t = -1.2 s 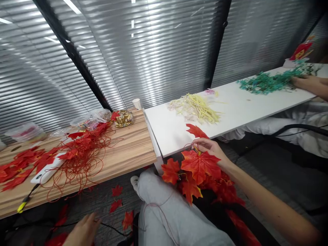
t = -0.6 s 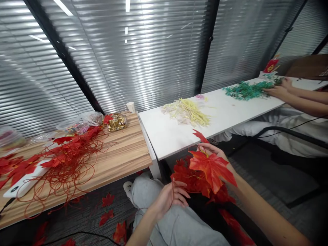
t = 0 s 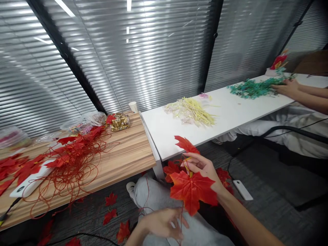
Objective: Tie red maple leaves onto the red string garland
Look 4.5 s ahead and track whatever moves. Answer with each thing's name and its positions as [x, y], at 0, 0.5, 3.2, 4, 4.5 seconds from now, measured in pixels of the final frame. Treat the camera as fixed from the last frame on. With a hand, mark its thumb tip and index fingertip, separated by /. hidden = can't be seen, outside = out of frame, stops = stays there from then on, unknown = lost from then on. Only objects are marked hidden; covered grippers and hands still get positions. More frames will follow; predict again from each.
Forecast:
red string garland with maple leaves: [197, 179] [207, 183] [211, 182] [200, 182] [198, 183]
red-orange maple leaf: [192, 189] [185, 193] hidden hidden hidden
red maple leaf: [186, 145] [187, 148] [227, 137] [207, 143] [207, 150]
left hand: [187, 241]/[194, 225] [173, 197]/[171, 198] [107, 198]/[107, 194] [167, 179]/[170, 187] [157, 172]/[158, 172]
right hand: [186, 163]/[183, 155] [184, 167]/[180, 164] [221, 159]/[218, 154] [203, 163]/[199, 158] [203, 170]/[199, 165]

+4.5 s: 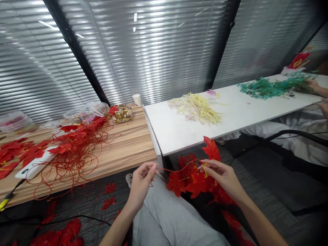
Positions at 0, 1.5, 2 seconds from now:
red string garland with maple leaves: [199, 181] [203, 183] [207, 181]
left hand: [157, 166]/[158, 167] [172, 176]/[175, 173] [175, 179]/[171, 173]
right hand: [205, 168]/[201, 163] [188, 176]/[180, 169] [174, 180]/[170, 182]

